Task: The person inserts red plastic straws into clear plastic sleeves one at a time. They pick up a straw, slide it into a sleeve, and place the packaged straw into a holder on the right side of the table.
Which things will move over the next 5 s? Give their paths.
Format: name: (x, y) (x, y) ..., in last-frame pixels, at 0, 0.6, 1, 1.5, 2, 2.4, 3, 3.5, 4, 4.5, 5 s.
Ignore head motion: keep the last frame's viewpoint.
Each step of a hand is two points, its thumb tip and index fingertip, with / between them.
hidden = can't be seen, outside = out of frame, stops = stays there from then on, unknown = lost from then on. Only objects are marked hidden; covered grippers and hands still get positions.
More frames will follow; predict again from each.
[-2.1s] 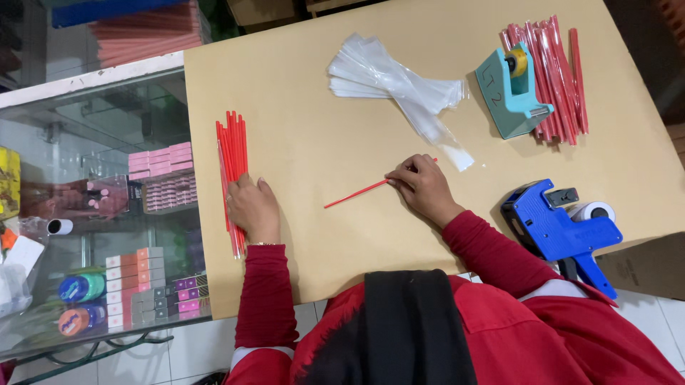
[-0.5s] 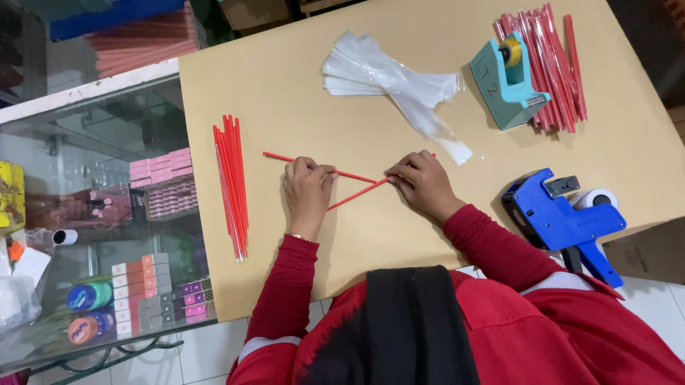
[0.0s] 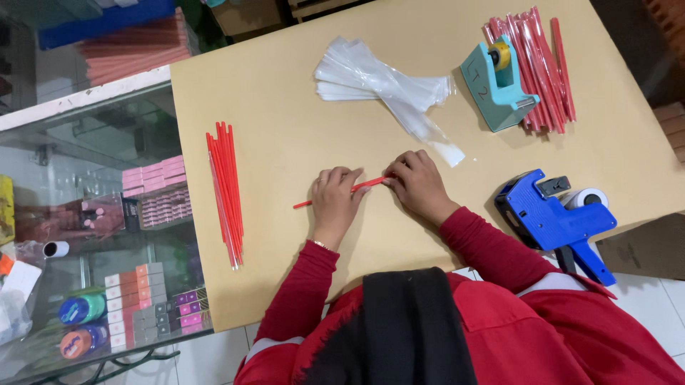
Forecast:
red plastic straws: (370, 183) (357, 151) (362, 146) (369, 148) (450, 146) (465, 142) (452, 142) (486, 81) (467, 81) (395, 121) (366, 179)
red plastic straw: (345, 190) (345, 146) hidden hidden hidden hidden hidden hidden hidden hidden hidden
clear plastic sleeve: (425, 126) (425, 126) (425, 126) (425, 126) (425, 126) (412, 115) (363, 145) (341, 181) (329, 183) (351, 200) (354, 201)
left hand: (366, 192)/(360, 174) (354, 169)/(312, 161) (372, 153)/(371, 147) (370, 156)/(368, 153) (393, 147)/(406, 141) (418, 151)/(421, 150) (361, 128)/(375, 125) (375, 168)/(371, 161) (373, 169)/(364, 160) (368, 166)/(369, 162) (369, 160)/(371, 158)
right hand: (385, 179)/(388, 173) (386, 162)/(388, 161) (368, 172)/(369, 166) (368, 176)/(365, 170) (431, 156)/(425, 154) (446, 150)/(442, 146) (432, 154)/(428, 151) (454, 98)/(446, 92) (438, 97)/(431, 92) (374, 149)/(381, 113) (389, 119)/(391, 107)

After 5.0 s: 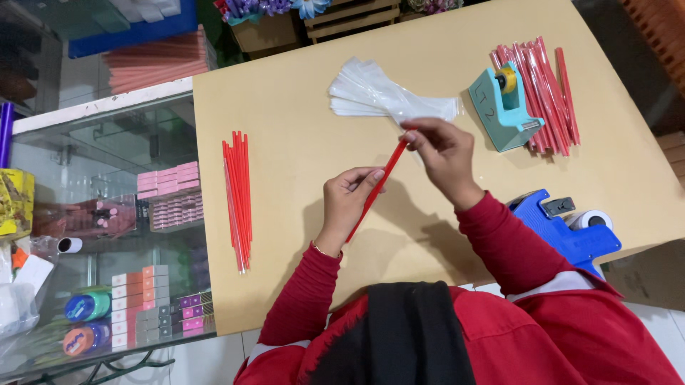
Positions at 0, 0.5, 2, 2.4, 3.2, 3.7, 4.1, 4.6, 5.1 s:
red plastic straws: (378, 188) (373, 189) (380, 186) (375, 190) (386, 183) (403, 163) (394, 173) (381, 192) (379, 193)
clear plastic sleeve: (366, 209) (374, 189) (381, 187) (376, 191) (388, 184) (407, 164) (397, 174) (385, 191) (381, 192)
left hand: (381, 171)/(383, 169) (383, 165)/(384, 164) (348, 190)/(350, 189) (351, 188)/(351, 188) (369, 191)/(367, 190) (372, 184)/(371, 182) (361, 187)/(361, 185) (367, 192)/(364, 191) (356, 193)/(352, 192)
right hand: (403, 132)/(405, 121) (398, 159)/(399, 152) (417, 179)/(413, 179) (401, 187)/(405, 184) (408, 177)/(405, 161) (430, 140)/(445, 125) (431, 153)/(436, 126) (401, 191)/(400, 188) (403, 192)/(406, 189)

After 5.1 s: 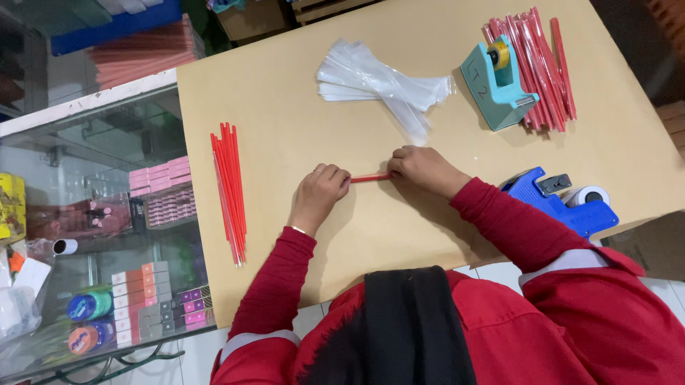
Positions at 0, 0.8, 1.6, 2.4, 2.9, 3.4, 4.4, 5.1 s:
red plastic straws: (370, 179) (368, 180) (370, 182) (369, 179) (367, 179) (366, 177) (387, 187) (402, 163)
clear plastic sleeve: (370, 178) (368, 180) (370, 182) (369, 179) (367, 179) (366, 177) (387, 187) (402, 163)
left hand: (347, 179)/(343, 179) (342, 186)/(340, 189) (347, 186)/(345, 187) (342, 183)/(340, 184) (336, 185)/(338, 184) (336, 184)/(339, 182) (376, 199)/(380, 196) (395, 183)/(394, 178)
right hand: (395, 176)/(398, 173) (392, 179)/(396, 177) (395, 177)/(394, 175) (395, 173)/(394, 172) (396, 174)/(391, 174) (390, 178)/(393, 174) (397, 178)/(395, 177) (535, 82)/(543, 73)

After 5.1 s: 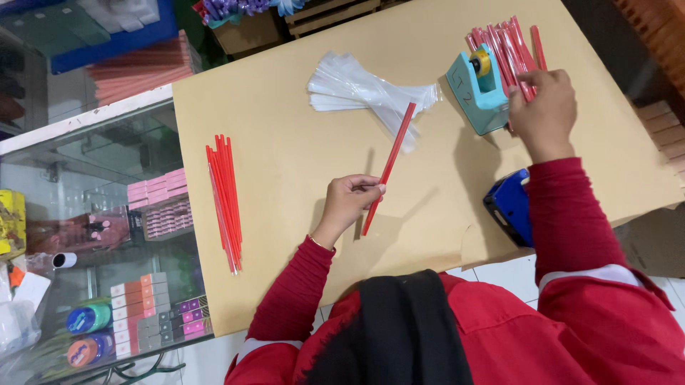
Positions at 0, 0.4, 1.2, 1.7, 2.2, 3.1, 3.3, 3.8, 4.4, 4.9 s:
red plastic straws: (390, 168) (395, 171) (394, 149) (382, 135) (379, 126) (375, 127) (374, 129) (386, 141) (387, 136) (410, 101)
clear plastic sleeve: (390, 168) (395, 171) (394, 149) (382, 135) (379, 126) (375, 127) (374, 129) (386, 141) (387, 136) (410, 101)
left hand: (383, 188)/(383, 183) (390, 193)/(389, 188) (393, 178)/(389, 168) (385, 167)/(379, 158) (382, 161)/(378, 152) (378, 161)/(374, 149) (379, 165)/(374, 153) (390, 171)/(387, 163) (388, 170)/(385, 159) (387, 183)/(391, 177)
right hand: (513, 87)/(520, 79) (504, 91)/(506, 99) (502, 116)/(503, 120) (472, 135)/(474, 138) (399, 135)/(398, 136) (379, 142)/(387, 145) (371, 158)/(373, 132) (384, 141)/(381, 127) (384, 143)/(382, 137) (398, 112)/(402, 107)

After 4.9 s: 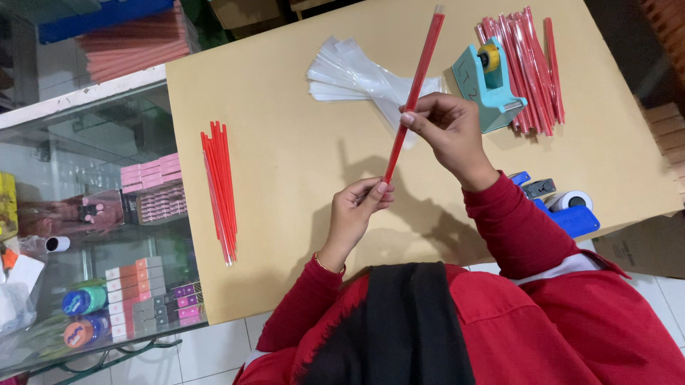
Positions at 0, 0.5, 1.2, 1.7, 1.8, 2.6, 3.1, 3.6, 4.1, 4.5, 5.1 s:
red plastic straws: (412, 102) (409, 99) (408, 109) (408, 95) (403, 86) (378, 85) (377, 86) (385, 91) (377, 89) (393, 96) (406, 97)
clear plastic sleeve: (412, 102) (409, 99) (408, 109) (408, 95) (403, 86) (378, 85) (377, 86) (385, 91) (377, 89) (393, 96) (406, 97)
left hand: (384, 184)/(388, 178) (379, 183)/(381, 176) (381, 186)/(382, 180) (383, 181)/(382, 172) (382, 180)/(382, 170) (378, 174)/(374, 163) (377, 175)/(372, 163) (386, 181)/(379, 167) (377, 183)/(372, 165) (382, 188)/(375, 170) (381, 186)/(352, 158)
right hand: (399, 115)/(404, 109) (463, 80)/(450, 87) (514, 88)/(512, 100) (494, 122)/(503, 124) (481, 135)/(483, 140) (385, 159)/(384, 162) (378, 159)/(379, 163) (375, 149)/(378, 148) (366, 179)/(371, 146) (382, 149)/(381, 156) (375, 173)/(378, 153)

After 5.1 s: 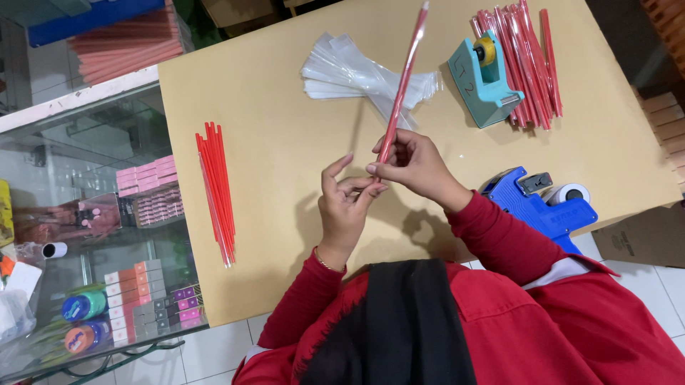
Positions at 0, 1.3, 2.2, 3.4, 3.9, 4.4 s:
red plastic straws: (401, 94) (377, 157) (381, 170) stops
clear plastic sleeve: (401, 94) (377, 157) (381, 170) stops
left hand: (379, 185)/(348, 157) (385, 162)/(386, 152) (386, 161)/(385, 155) (388, 154)/(385, 146) (382, 148)/(378, 141) (379, 150)/(376, 142)
right hand: (372, 172)/(375, 152) (376, 140)/(379, 106) (501, 80)/(502, 77) (506, 112)/(510, 115) (411, 124)/(414, 117) (384, 118)/(387, 119)

